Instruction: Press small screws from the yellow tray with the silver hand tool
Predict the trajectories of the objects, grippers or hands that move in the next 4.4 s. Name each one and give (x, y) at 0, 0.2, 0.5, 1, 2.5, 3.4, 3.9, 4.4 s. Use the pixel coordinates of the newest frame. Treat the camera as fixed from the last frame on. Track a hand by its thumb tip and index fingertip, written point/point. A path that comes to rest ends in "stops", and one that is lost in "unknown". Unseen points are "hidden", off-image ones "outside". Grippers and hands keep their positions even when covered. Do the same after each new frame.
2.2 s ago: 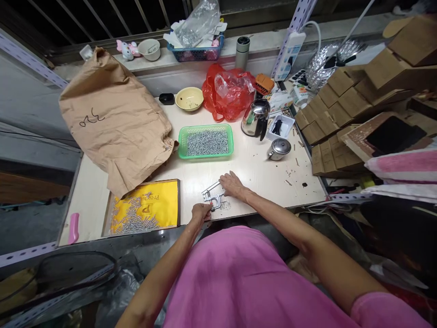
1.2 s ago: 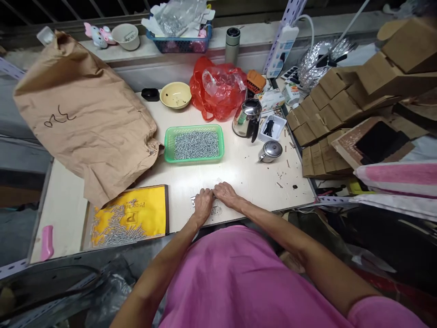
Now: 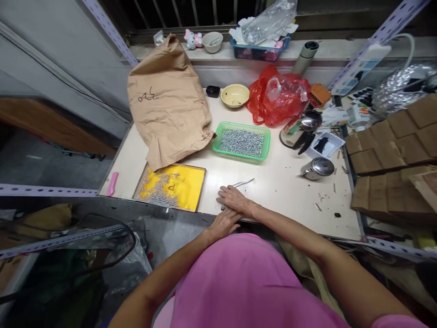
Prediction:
silver hand press pliers: (231, 195) (229, 196) (227, 199) (220, 202) (231, 195) (235, 193) (235, 194) hidden
left hand: (239, 225)/(244, 216) (215, 221)/(220, 218) (179, 198)/(182, 194) (167, 183)/(170, 184) (223, 196)/(222, 195) (228, 199)/(226, 202) (228, 200)/(224, 204) (229, 204)/(226, 207)
right hand: (224, 202)/(223, 202) (221, 206)/(221, 207) (218, 206)/(219, 209) (215, 174)/(213, 176) (248, 203)/(245, 203) (252, 199)/(247, 198) (253, 200)/(247, 197) unknown

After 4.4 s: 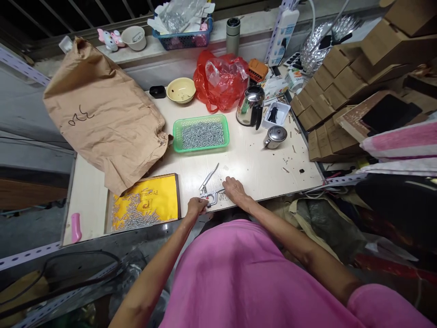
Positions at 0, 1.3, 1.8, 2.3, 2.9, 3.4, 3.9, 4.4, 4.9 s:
silver hand press pliers: hidden (211, 193) (212, 194) (221, 187) (222, 187) (219, 192) (212, 199) (205, 187) (201, 186)
left hand: (209, 201)/(207, 205) (213, 203)/(209, 208) (208, 203)/(209, 206) (221, 195)/(221, 179) (220, 188)/(222, 188) (219, 194)/(221, 185) (205, 191)/(210, 187) (195, 176)/(195, 176) (197, 193)/(198, 195)

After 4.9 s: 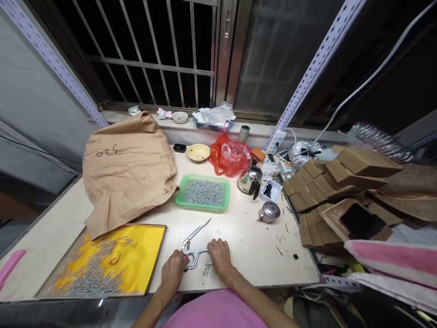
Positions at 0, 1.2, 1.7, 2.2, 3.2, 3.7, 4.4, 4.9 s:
silver hand press pliers: (193, 250) (198, 255) (195, 253) (193, 252) (199, 250) (199, 269) (195, 265) (197, 262)
left hand: (185, 258)/(185, 262) (170, 259)/(171, 252) (163, 260)/(167, 258) (162, 257)/(166, 258) (194, 239)/(193, 228) (148, 293)/(152, 282) (123, 272)/(128, 264) (127, 255)/(131, 252)
right hand: (213, 249)/(209, 251) (217, 254)/(216, 256) (215, 253)/(212, 256) (215, 253)/(208, 254) (210, 176)/(210, 174) unknown

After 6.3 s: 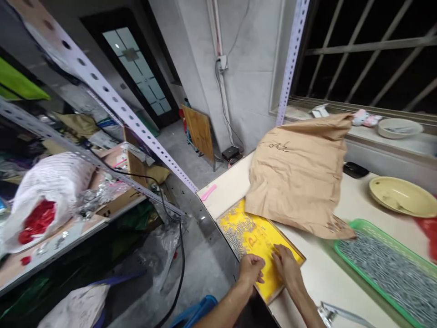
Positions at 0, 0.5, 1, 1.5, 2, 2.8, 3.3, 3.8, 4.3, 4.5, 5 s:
silver hand press pliers: (333, 315) (333, 315) (342, 318) (351, 322) (353, 322) (355, 320) (352, 324) outside outside outside outside
left hand: (268, 258)/(263, 262) (291, 289)/(286, 293) unknown

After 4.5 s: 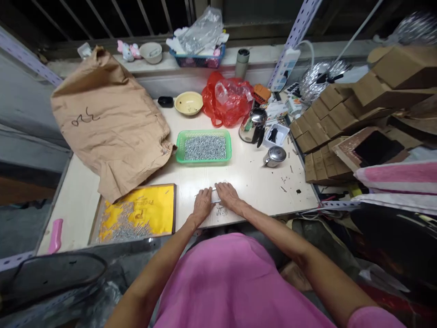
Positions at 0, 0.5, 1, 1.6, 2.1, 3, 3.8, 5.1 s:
silver hand press pliers: (214, 196) (212, 198) (213, 195) (205, 204) (204, 203) (209, 204) (210, 201) (212, 200)
left hand: (212, 204)/(213, 189) (210, 200)/(214, 197) (208, 202)/(207, 189) (199, 213)/(198, 214) (197, 210)/(197, 214) (151, 193)/(156, 197) (190, 203)/(191, 204) (209, 209)/(205, 212)
right hand: (217, 202)/(214, 189) (218, 200)/(216, 197) (221, 202)/(216, 190) (222, 203)/(220, 204) (223, 204)/(220, 205) (230, 204)/(227, 206) (230, 202)/(226, 202) (232, 202)/(226, 201)

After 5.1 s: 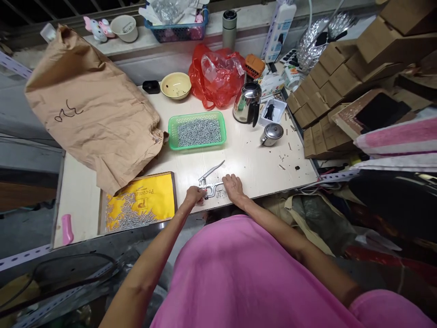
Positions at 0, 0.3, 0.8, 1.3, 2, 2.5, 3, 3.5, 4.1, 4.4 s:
silver hand press pliers: (210, 183) (210, 183) (212, 186) (215, 190) (219, 189) (220, 190) (220, 189) (217, 186) (219, 186) (211, 184)
left hand: (207, 192)/(204, 195) (208, 193)/(204, 197) (210, 198)/(208, 202) (214, 202)/(214, 204) (217, 201)/(215, 203) (217, 200)/(215, 203) (218, 196)/(217, 184) (217, 191)/(217, 177) (221, 185)/(220, 185) (217, 182)/(215, 177)
right hand: (230, 183)/(224, 183) (229, 183)/(224, 183) (223, 177)/(214, 172) (221, 176)/(218, 177) (227, 179)/(225, 180) (229, 196)/(226, 176) (225, 192)/(223, 181) (220, 188)/(216, 177) (228, 181)/(223, 182) (223, 179)/(218, 178)

